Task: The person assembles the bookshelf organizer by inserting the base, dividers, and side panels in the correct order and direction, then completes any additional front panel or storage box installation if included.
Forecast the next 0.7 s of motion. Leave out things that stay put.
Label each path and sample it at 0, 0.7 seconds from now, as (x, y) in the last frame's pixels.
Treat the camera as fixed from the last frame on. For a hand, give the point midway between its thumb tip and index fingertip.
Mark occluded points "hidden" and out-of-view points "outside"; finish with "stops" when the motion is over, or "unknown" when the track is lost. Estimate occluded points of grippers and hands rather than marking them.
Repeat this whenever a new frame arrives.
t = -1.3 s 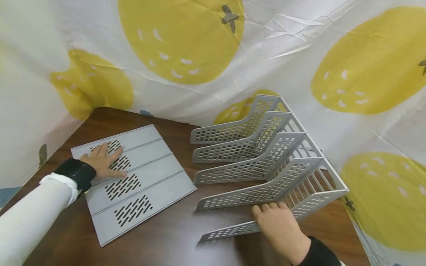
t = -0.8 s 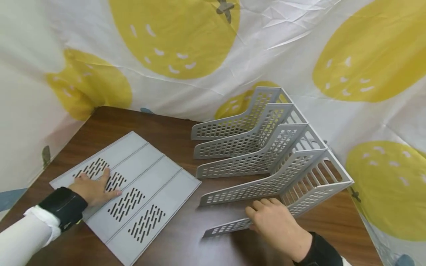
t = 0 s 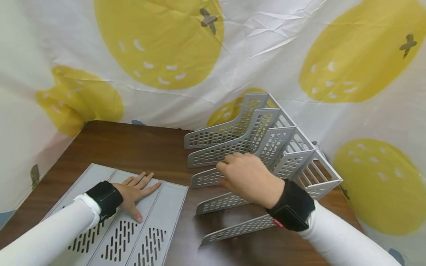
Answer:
large gray back panel with diagonal slots: (116, 219) (115, 199)
left hand: (154, 194) (138, 164)
right hand: (218, 178) (204, 141)

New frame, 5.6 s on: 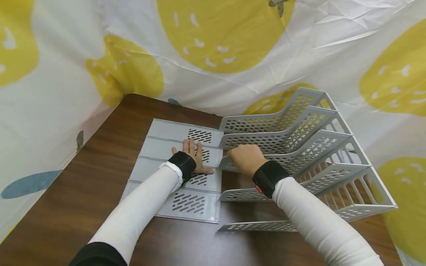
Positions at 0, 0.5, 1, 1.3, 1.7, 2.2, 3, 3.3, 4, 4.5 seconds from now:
gray perforated L-shaped side panel: (296, 225) (296, 225) (296, 225) (296, 225) (296, 225) (296, 225) (296, 225) (296, 225) (296, 225) (311, 221)
left hand: (203, 155) (204, 155) (200, 162) (199, 168) unknown
right hand: (230, 159) (227, 157) (232, 190) (229, 191) (226, 185) (224, 181) (225, 156) (223, 154) (220, 160) (235, 212)

